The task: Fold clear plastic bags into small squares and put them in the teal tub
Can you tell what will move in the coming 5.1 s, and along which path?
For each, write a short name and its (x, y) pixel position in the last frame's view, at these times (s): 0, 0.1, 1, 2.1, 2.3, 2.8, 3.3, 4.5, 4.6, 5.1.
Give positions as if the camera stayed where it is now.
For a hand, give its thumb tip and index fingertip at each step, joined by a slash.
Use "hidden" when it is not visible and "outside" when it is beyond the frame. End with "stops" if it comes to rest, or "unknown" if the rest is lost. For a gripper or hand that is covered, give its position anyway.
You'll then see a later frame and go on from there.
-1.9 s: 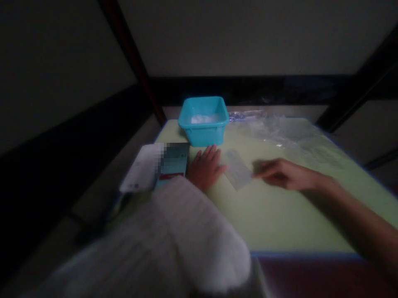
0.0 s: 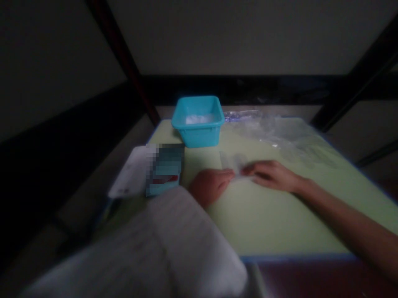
left hand: (229, 181)/(239, 180) (229, 180)/(238, 180) (226, 172)/(223, 158) (235, 184)/(233, 167) (234, 186)/(233, 168) (233, 187)/(234, 168) (234, 190)/(242, 172) (232, 190)/(232, 168) stops
right hand: (253, 180)/(245, 178) (252, 177)/(248, 177) (249, 167)/(245, 160) (234, 192)/(231, 163) (234, 192)/(231, 164) (238, 192)/(234, 163) (242, 193)/(235, 161) (253, 178)/(249, 176) (253, 176)/(251, 178) (250, 179)/(249, 180)

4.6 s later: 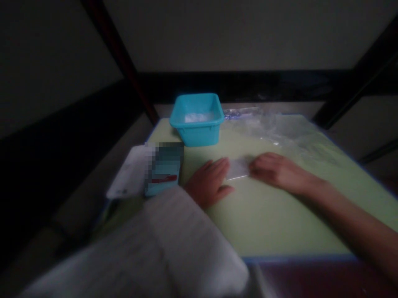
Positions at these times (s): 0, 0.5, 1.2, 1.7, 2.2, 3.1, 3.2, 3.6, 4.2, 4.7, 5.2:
small folded clear plastic bag: (238, 169) (237, 168) (242, 167) (240, 166) (242, 164) (244, 165) (244, 165) (243, 164) (244, 164) (244, 166) (274, 128)
teal plastic tub: (197, 119) (197, 119) (197, 119) (197, 119) (197, 119) (197, 119) (197, 119) (197, 119) (197, 119) (199, 118) (221, 120)
left hand: (232, 189)/(232, 167) (232, 189)/(231, 167) (231, 171)/(227, 181) (230, 168)/(227, 178) (227, 162)/(226, 163) (194, 139)/(196, 137) (195, 138)/(196, 137) (229, 156)/(223, 155) (226, 157)/(221, 149) (200, 140)/(198, 135) (203, 139)/(201, 138)
right hand: (254, 175)/(252, 177) (251, 177)/(249, 179) (255, 162)/(255, 165) (245, 166)/(240, 161) (247, 163)/(244, 159) (248, 164)/(245, 161) (248, 164)/(244, 160) (246, 165)/(244, 160) (247, 164)/(246, 158) (247, 165)/(244, 159) (277, 127)/(276, 118)

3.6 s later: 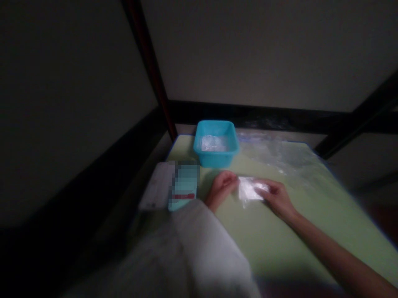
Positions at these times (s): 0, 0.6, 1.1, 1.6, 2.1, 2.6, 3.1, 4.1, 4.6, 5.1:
small folded clear plastic bag: (252, 189) (252, 188) (252, 190) (282, 165) (259, 153) (251, 162) stops
teal plastic tub: (216, 143) (216, 143) (216, 143) (236, 148) (255, 164) (260, 167) stops
left hand: (240, 181)/(235, 178) (238, 181)/(233, 173) (216, 163)/(215, 160) (221, 165)/(218, 163) (226, 173)/(225, 167) (228, 174)/(228, 169) stops
right hand: (254, 189)/(252, 184) (255, 189)/(254, 182) (255, 190)/(252, 183) (284, 165)/(283, 157) (267, 150)/(253, 135) (267, 164)/(259, 165) (256, 165)/(252, 169) (267, 176)/(259, 177) (260, 176)/(251, 176) (265, 163)/(258, 165)

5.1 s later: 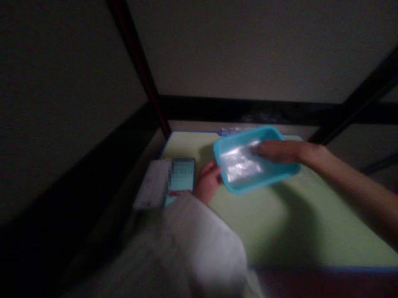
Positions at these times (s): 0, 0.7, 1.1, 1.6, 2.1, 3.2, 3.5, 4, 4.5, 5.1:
teal plastic tub: (256, 159) (254, 158) (255, 160) (255, 159) (249, 154) (211, 139) stops
large clear plastic bag: hidden hidden hidden hidden hidden hidden (279, 155) (279, 174) (263, 192) (254, 189)
left hand: (224, 168)/(223, 164) (224, 167)/(224, 161) (224, 168)/(224, 162) (225, 167)/(224, 163) (222, 164)/(220, 163) (219, 160)/(213, 157) (219, 161)/(214, 153) (234, 177)/(233, 174) (230, 193)/(234, 197) (246, 211)/(245, 196)
right hand: (260, 156)/(254, 159) (258, 162)/(254, 168) (255, 169)/(249, 171) unknown

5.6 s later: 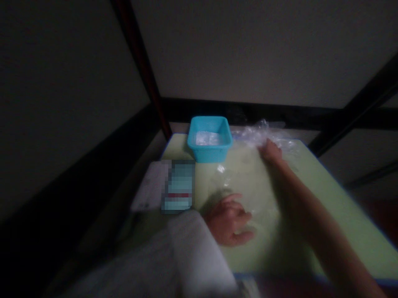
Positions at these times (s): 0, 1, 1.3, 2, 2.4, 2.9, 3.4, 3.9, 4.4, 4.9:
large clear plastic bag: (248, 203) (258, 219) (254, 219) (257, 221) (258, 221) (259, 222) (256, 220) (255, 221) stops
left hand: (253, 236)/(251, 222) (246, 228)/(246, 202) (247, 231)/(245, 205) (239, 214)/(236, 190) (234, 214)/(232, 188) (236, 216)/(237, 192) (234, 206)/(237, 186) (238, 225)/(245, 200) (225, 206)/(231, 185) (248, 235)/(251, 205)
right hand: (259, 147)/(265, 141) (258, 171)/(254, 172) (254, 150)/(251, 149) (244, 191)/(241, 172) (258, 174)/(257, 170) (264, 172)/(260, 170) (241, 198)/(236, 175) (244, 256)/(232, 197) (258, 277)/(230, 209) (245, 254)/(233, 198)

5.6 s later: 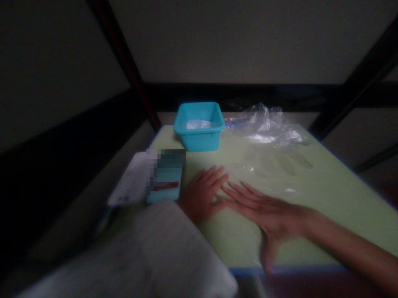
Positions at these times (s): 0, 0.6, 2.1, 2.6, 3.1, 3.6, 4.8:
large clear plastic bag: (254, 210) (254, 211) (250, 204) (246, 189) (253, 151) (253, 187) (257, 207)
left hand: (226, 202)/(230, 178) (240, 218)/(235, 189) (208, 172)/(210, 178) (213, 166)/(212, 170) (220, 172)/(221, 177) (231, 206)/(229, 208) (234, 205)/(238, 184)
right hand: (266, 274)/(225, 203) (252, 176)/(240, 168) (261, 157)/(268, 160) (267, 160)/(269, 164) (276, 175)/(276, 177) (340, 209)/(317, 194) (252, 167)/(252, 169)

